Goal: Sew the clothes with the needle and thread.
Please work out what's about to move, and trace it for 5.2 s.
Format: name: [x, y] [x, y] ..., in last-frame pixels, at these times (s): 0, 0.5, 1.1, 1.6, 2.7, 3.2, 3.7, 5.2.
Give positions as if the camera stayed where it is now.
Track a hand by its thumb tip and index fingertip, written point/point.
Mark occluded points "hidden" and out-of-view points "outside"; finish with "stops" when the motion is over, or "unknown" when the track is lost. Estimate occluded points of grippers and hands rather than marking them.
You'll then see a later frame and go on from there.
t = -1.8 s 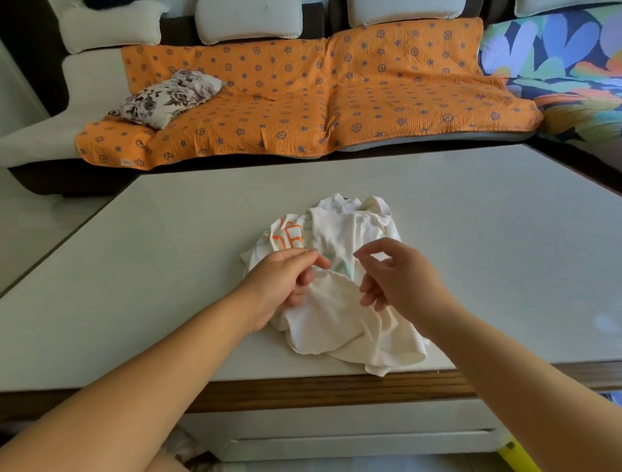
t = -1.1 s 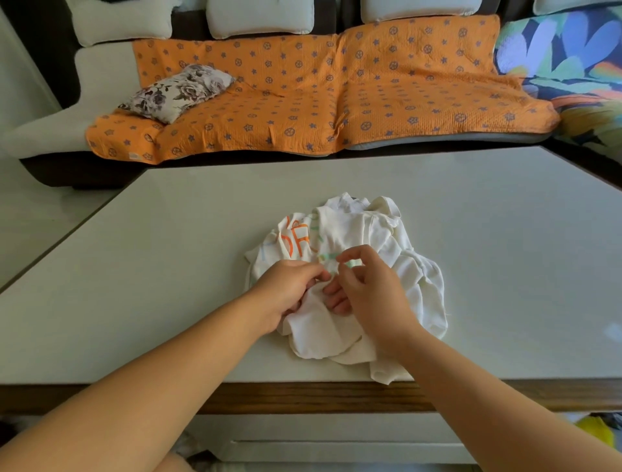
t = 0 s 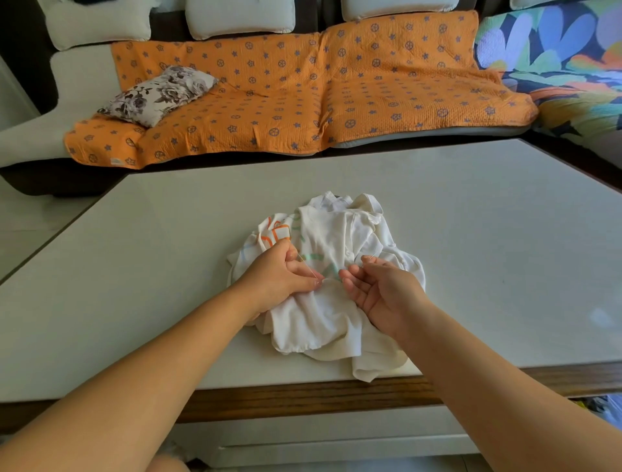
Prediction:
white printed T-shirt: [328, 280] [330, 280] [331, 282] [315, 262] [325, 278] [324, 279] [325, 281] [331, 284]
sewing needle with thread: [357, 261] [380, 255] [505, 255] [381, 240] [303, 268] [319, 257] [358, 256] [486, 247]
left hand: [317, 285]/[291, 261] [318, 282]/[302, 262] [311, 285]/[303, 267] [361, 229]/[396, 281] [291, 254]/[293, 259] [307, 269]/[306, 280] [310, 274]/[280, 267] [312, 292]/[298, 273]
right hand: [361, 265]/[360, 262] [385, 257]/[383, 253] [486, 263]/[482, 251] [380, 247]/[377, 242] [321, 268]/[307, 273] [329, 257]/[323, 258] [356, 258]/[354, 251] [470, 255]/[472, 247]

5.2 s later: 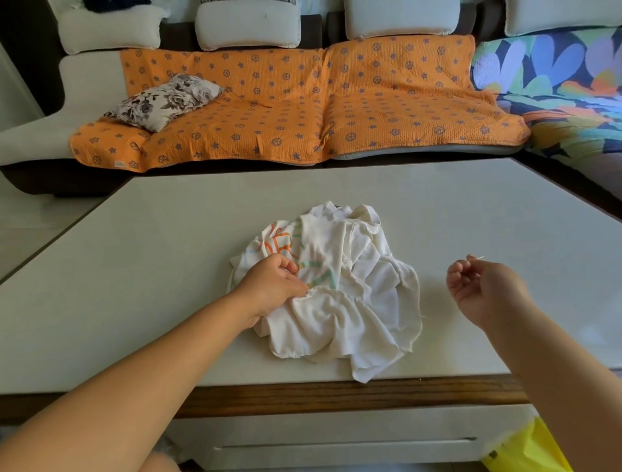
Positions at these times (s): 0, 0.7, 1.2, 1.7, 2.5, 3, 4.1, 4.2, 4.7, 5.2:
sewing needle with thread: [477, 258] [339, 287] [296, 266] [304, 266] [342, 263] [334, 262] [473, 239] hidden hidden hidden
left hand: [311, 295]/[299, 278] [295, 240]/[301, 243] [286, 258]/[293, 269] [293, 278]/[291, 281] [310, 273]/[276, 263] [309, 276]/[281, 263] [312, 291]/[299, 273] [311, 292]/[315, 277] [315, 292]/[321, 290] [312, 286]/[314, 288]
right hand: [462, 265]/[464, 258] [350, 291]/[345, 296] [308, 266]/[296, 265] [314, 266]/[310, 266] [340, 265]/[337, 261] [331, 262]/[330, 262] [466, 242]/[464, 234] [459, 238]/[459, 231] [401, 220]/[392, 216] [379, 291]/[368, 293]

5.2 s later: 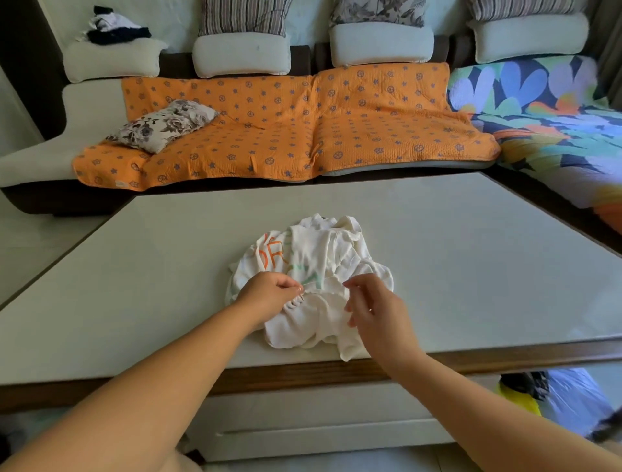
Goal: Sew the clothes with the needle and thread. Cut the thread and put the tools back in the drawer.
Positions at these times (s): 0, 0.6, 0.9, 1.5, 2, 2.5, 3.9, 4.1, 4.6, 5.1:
white printed T-shirt: [315, 285] [315, 289] [310, 289] [307, 292] [303, 293] [307, 291] stops
sewing needle with thread: hidden hidden hidden hidden hidden hidden [298, 290] [298, 291] [297, 298] [282, 298]
white table drawer: [326, 421] [326, 421] [326, 421] outside stops
black-handled scissors: hidden hidden hidden hidden hidden hidden [345, 322] [341, 321] [336, 320] [327, 379]
left hand: [302, 288]/[303, 290] [299, 304]/[300, 304] [299, 308]/[301, 306] [298, 310]/[300, 313] [281, 307]/[284, 304] [283, 296]/[288, 293] [285, 296]/[290, 293] [289, 298]/[292, 293] [293, 301]/[296, 298] [284, 297]/[288, 295]
right hand: [355, 288]/[347, 290] [352, 434]/[345, 435] [350, 445]/[339, 438] [334, 432]/[329, 431] [331, 449]/[329, 437] [331, 446]/[328, 434] [348, 343]/[365, 328] [346, 336]/[360, 323] [345, 332]/[353, 319] [331, 405]/[337, 404]

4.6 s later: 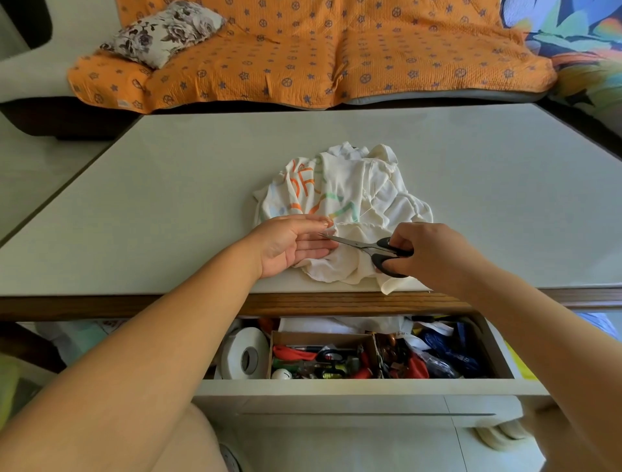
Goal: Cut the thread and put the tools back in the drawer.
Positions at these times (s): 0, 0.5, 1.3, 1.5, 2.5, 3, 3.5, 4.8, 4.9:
sewing needle with thread: [332, 224] [317, 223] [324, 236] [319, 240] [321, 240] hidden hidden [345, 215] [341, 212]
black-handled scissors: [373, 248] [365, 302] hidden hidden hidden hidden hidden hidden hidden
white thread spool: hidden hidden hidden hidden hidden [317, 263] [356, 245] [316, 217] [316, 217]
left hand: [328, 227]/[330, 224] [319, 222]/[323, 221] [323, 238]/[328, 235] [321, 239]/[325, 237] [322, 239]/[327, 238] [327, 232]/[332, 233] [355, 217]/[358, 224] [325, 199]/[323, 199] [326, 196]/[322, 199]
right hand: [382, 260]/[391, 248] [369, 325]/[374, 325] [352, 371]/[357, 358] [321, 369]/[314, 366] [285, 398]/[302, 400] [323, 262]/[318, 255] [365, 201]/[354, 239] [356, 211]/[355, 221] [355, 211]/[348, 219]

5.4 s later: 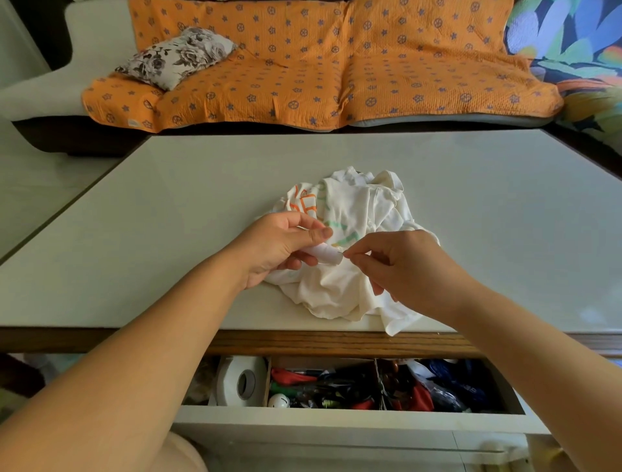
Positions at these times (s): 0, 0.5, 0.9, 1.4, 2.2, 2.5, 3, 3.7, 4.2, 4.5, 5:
sewing needle with thread: [340, 252] [347, 256] [358, 239] [359, 246] [365, 233] [368, 228] [367, 244] [365, 245] hidden hidden hidden
white thread spool: [324, 252] [331, 252] [331, 239] [332, 246] [342, 252] [339, 234] [341, 248] [337, 248] [326, 285] [312, 381] [306, 402]
left hand: [334, 231]/[327, 232] [341, 238]/[334, 233] [330, 242]/[332, 230] [329, 248]/[332, 237] [345, 261]/[347, 242] [341, 243]/[339, 226] [338, 256]/[340, 238] [336, 260]/[335, 240] [333, 299]/[335, 277] [296, 343]/[305, 335] [287, 356]/[295, 347]
right hand: [355, 253]/[345, 259] [354, 252]/[361, 259] [371, 243]/[372, 251] [370, 249]/[369, 256] [357, 237]/[355, 246] [348, 258]/[345, 271] [349, 263]/[346, 274] [345, 273]/[337, 282] [336, 289]/[334, 282] [326, 378]/[321, 372] [310, 391]/[313, 394]

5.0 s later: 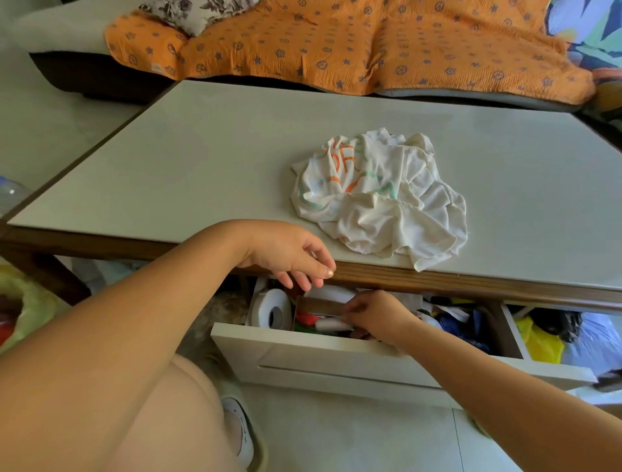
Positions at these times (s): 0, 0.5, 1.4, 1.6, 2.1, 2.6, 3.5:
white table drawer: [374, 362] [370, 374] [366, 324] stops
white thread spool: [333, 324] [325, 339] hidden hidden hidden hidden hidden
left hand: [332, 273]/[335, 271] [358, 251]/[364, 247] [330, 300]/[345, 242] [331, 288]/[350, 237] [375, 184]/[369, 193] [367, 190]/[361, 188] [391, 208]/[377, 181]
right hand: [338, 315]/[340, 319] [344, 351]/[366, 254] [351, 314]/[363, 257] [347, 303]/[358, 257] [428, 200]/[435, 218] [436, 198]/[439, 205] [398, 205]/[412, 187]

